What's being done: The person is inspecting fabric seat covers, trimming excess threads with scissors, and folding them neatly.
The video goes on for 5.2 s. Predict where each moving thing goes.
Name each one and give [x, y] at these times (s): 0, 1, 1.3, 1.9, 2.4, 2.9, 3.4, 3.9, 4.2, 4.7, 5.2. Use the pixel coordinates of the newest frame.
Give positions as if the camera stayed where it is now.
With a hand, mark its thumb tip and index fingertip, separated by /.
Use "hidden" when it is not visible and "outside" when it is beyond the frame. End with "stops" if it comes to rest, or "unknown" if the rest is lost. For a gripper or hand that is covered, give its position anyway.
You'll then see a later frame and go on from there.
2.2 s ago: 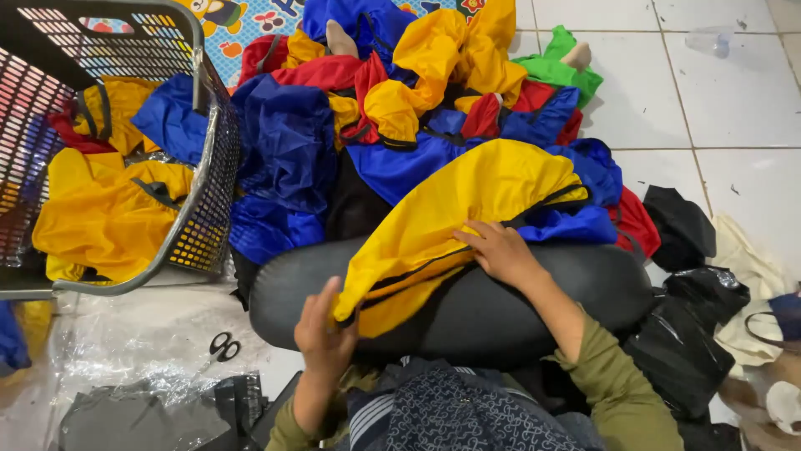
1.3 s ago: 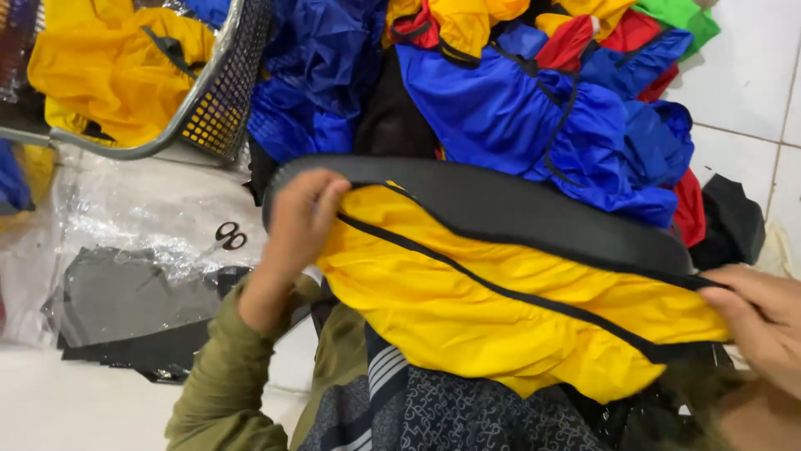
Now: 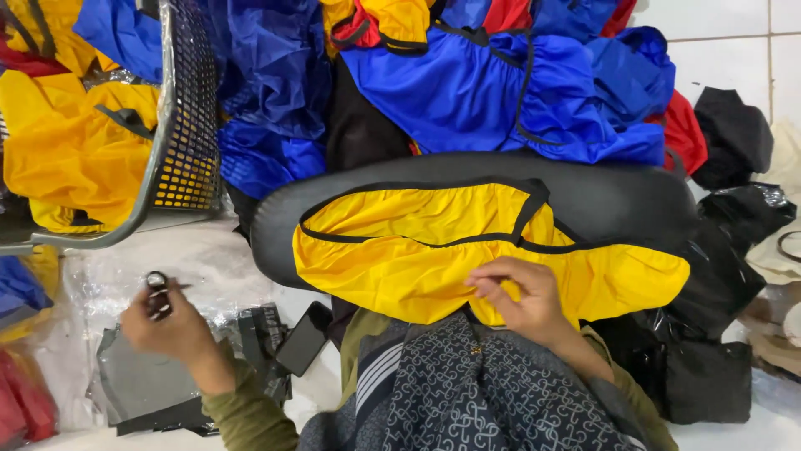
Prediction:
yellow seat cover with black trim: [463, 261] [479, 283] [464, 297] [433, 297] [449, 271] [420, 268] [426, 263] [410, 257] [424, 274] [421, 280] [413, 280]
black-handled scissors: [159, 294] [632, 228] [570, 237] [517, 270] [543, 264] [558, 275] [498, 255] [526, 261] [553, 289] [526, 275] [512, 287]
left hand: [170, 275]/[151, 288] [478, 232]/[475, 224] [472, 249]/[457, 215] [464, 239]/[467, 230] [440, 233]/[455, 259] [451, 314]/[473, 306] [401, 210]/[396, 202] [468, 263]/[473, 240] [470, 278]/[472, 265] [475, 276]/[474, 272] [472, 287]/[465, 281]
right hand: [480, 281]/[471, 274] [604, 237]/[624, 192] [563, 263]/[559, 192] [485, 271]/[497, 237] [518, 221]/[523, 237] [512, 234]/[541, 260] [479, 252]/[476, 226] [505, 259]/[504, 245] [521, 279]/[525, 260] [482, 286]/[496, 229] [491, 291]/[491, 233]

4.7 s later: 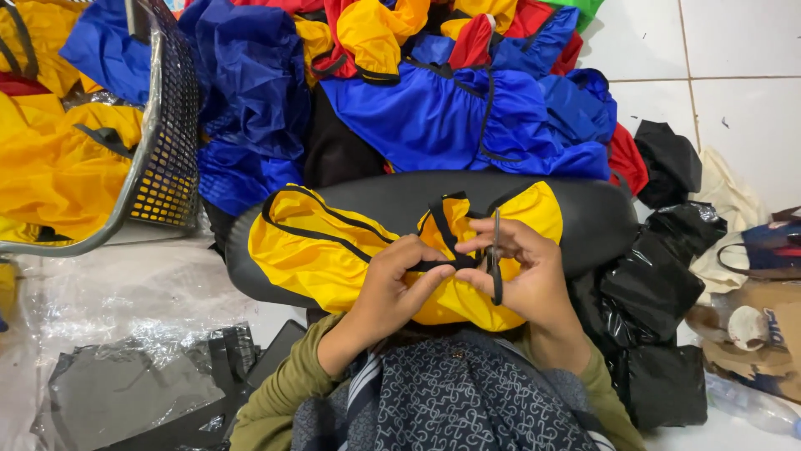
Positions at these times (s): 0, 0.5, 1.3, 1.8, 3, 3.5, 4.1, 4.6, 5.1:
yellow seat cover with black trim: [400, 257] [399, 260] [401, 260] [412, 244] stops
black-handled scissors: [496, 259] [487, 272] [513, 276] [456, 212] [452, 212] [451, 214] [450, 212] [452, 212] [457, 210]
left hand: [451, 267]/[450, 263] [448, 277]/[442, 273] [431, 257]/[435, 263] [421, 197]/[421, 199] [422, 198]/[421, 202] [422, 199]/[421, 203] [423, 196]/[425, 201] [424, 197]/[426, 202] [425, 204]/[420, 209]
right hand: [458, 279]/[470, 225] [467, 284]/[465, 227] [482, 287]/[497, 254] [439, 230]/[463, 203] [456, 214]/[459, 202] [460, 221]/[456, 210] [458, 216]/[457, 205] [460, 215]/[457, 207] [451, 213]/[452, 202]

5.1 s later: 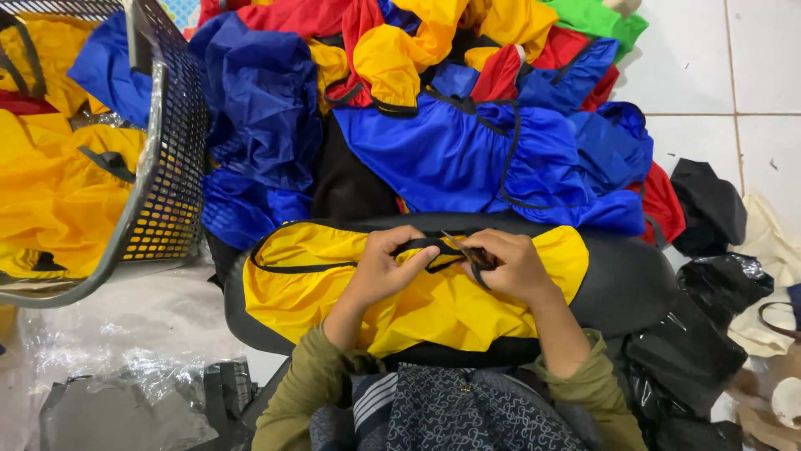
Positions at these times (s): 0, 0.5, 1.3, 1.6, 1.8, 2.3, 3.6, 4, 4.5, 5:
yellow seat cover with black trim: [419, 294] [464, 323] [448, 291] [466, 312] [467, 319] [454, 294] [468, 332] [459, 324] [445, 326] [473, 328]
black-handled scissors: [471, 256] [642, 308] [468, 295] [546, 321] [615, 314] [634, 255] [678, 335] [704, 278] [521, 316] [617, 320]
left hand: [435, 252]/[429, 256] [352, 327]/[322, 319] [416, 323]/[413, 314] [401, 340]/[391, 328] [367, 333]/[356, 324] [358, 271]/[348, 260] [372, 351]/[352, 341] [366, 332]/[355, 322] [447, 347]/[436, 332] [446, 340]/[460, 319]
right hand: [464, 258]/[465, 248] [613, 306]/[636, 268] [444, 312]/[454, 300] [501, 315]/[523, 314] [570, 310]/[593, 296] [590, 257]/[616, 246] [623, 341]/[646, 326] [654, 276]/[685, 262] [496, 329]/[506, 324] [573, 326]/[594, 315]

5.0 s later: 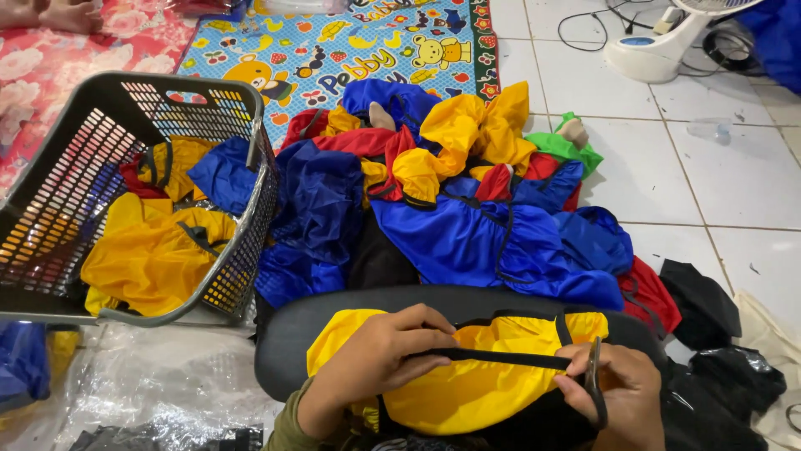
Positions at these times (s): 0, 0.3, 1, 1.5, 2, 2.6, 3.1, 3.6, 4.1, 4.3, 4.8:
yellow seat cover with black trim: [469, 373] [476, 380] [456, 355] [459, 359] [460, 364] [457, 353] [456, 346] [506, 352] [499, 368] [501, 353] [472, 346]
black-handled scissors: [595, 380] [588, 377] [502, 366] [523, 366] [557, 362] [557, 347] [590, 327] [677, 342] [637, 355] [512, 406] [554, 308]
left hand: [444, 365]/[454, 347] [460, 402]/[460, 356] [462, 356]/[461, 345] [429, 359]/[458, 349] [421, 358]/[433, 346] [427, 310]/[421, 323] [387, 315]/[408, 273] [356, 304]/[364, 280] [397, 398]/[398, 392] [464, 394]/[464, 383] [431, 299]/[441, 294]
right hand: [560, 389]/[574, 376] [553, 387]/[566, 368] [480, 371]/[477, 334] [503, 382]/[510, 370] [526, 370]/[540, 357] [523, 351]/[540, 348] [559, 335]/[572, 327] [650, 344]/[658, 337] [599, 358]/[624, 337] [488, 425]/[494, 402] [535, 310]/[527, 305]

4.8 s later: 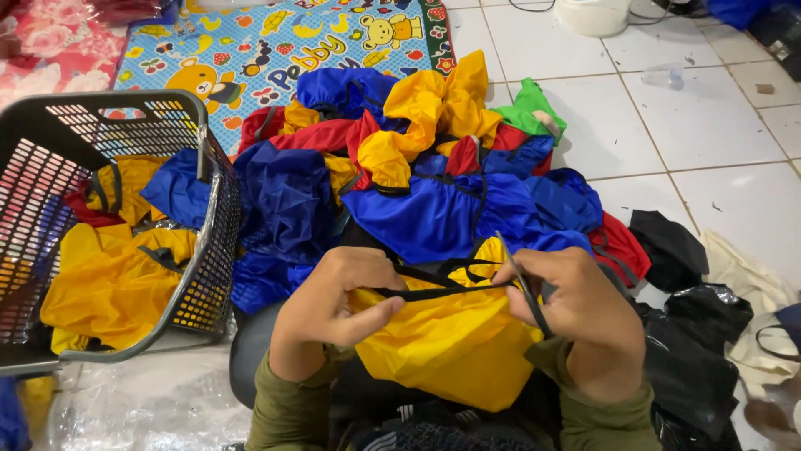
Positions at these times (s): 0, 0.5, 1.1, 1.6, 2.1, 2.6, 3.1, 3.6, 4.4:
yellow seat cover with black trim: [448, 338] [443, 292] [444, 281] [454, 287] [453, 284] [452, 284] [456, 286] [467, 290] [448, 275]
black-handled scissors: [526, 288] [537, 262] [564, 248] [549, 268] [514, 240] [525, 244] [591, 222] [562, 246] [566, 264]
left hand: [399, 298]/[410, 291] [403, 255]/[411, 253] [403, 241]/[397, 239] [445, 265]/[442, 257] [454, 245]/[433, 244] [446, 252]/[429, 226] [413, 249]/[414, 241] [441, 270]/[426, 252] [426, 249]/[434, 233]
right hand: [508, 293]/[499, 289] [520, 282]/[511, 270] [541, 267]/[531, 252] [507, 292]/[515, 231] [484, 253]/[489, 225] [491, 253]/[498, 230] [558, 234]/[583, 204] [522, 256]/[544, 235] [524, 271]/[547, 250]

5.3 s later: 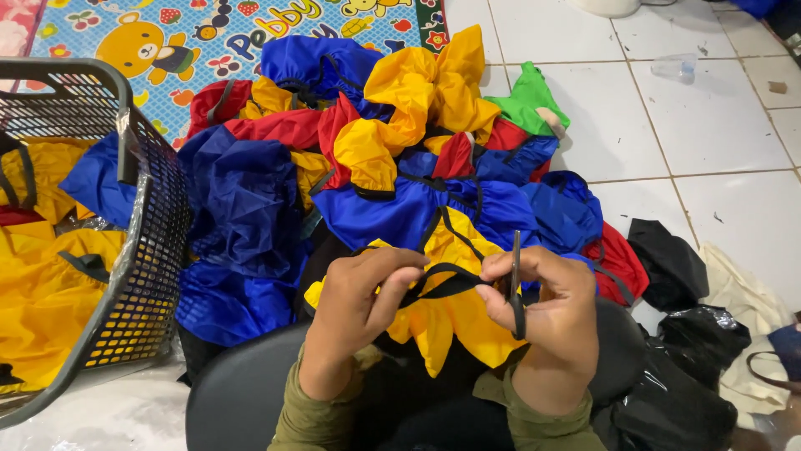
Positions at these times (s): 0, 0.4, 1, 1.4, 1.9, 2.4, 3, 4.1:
yellow seat cover with black trim: [451, 301] [441, 295] [439, 272] [437, 279] [440, 281] [441, 293] [440, 287] [434, 274]
black-handled scissors: [516, 288] [487, 300] [494, 299] [486, 309] [485, 311] [481, 314] [479, 300] [471, 307]
left hand: [411, 269]/[430, 262] [446, 268]/[438, 254] [439, 261]/[428, 241] [428, 278]/[425, 256] [428, 277]/[427, 257] [432, 283]/[434, 263] [445, 311]/[437, 278] [424, 277]/[425, 263]
right hand: [475, 289]/[489, 272] [456, 274]/[466, 277] [453, 297]/[488, 267] [460, 332]/[492, 290] [458, 340]/[487, 297] [453, 349]/[480, 303] [473, 325]/[482, 286] [446, 333]/[477, 292]

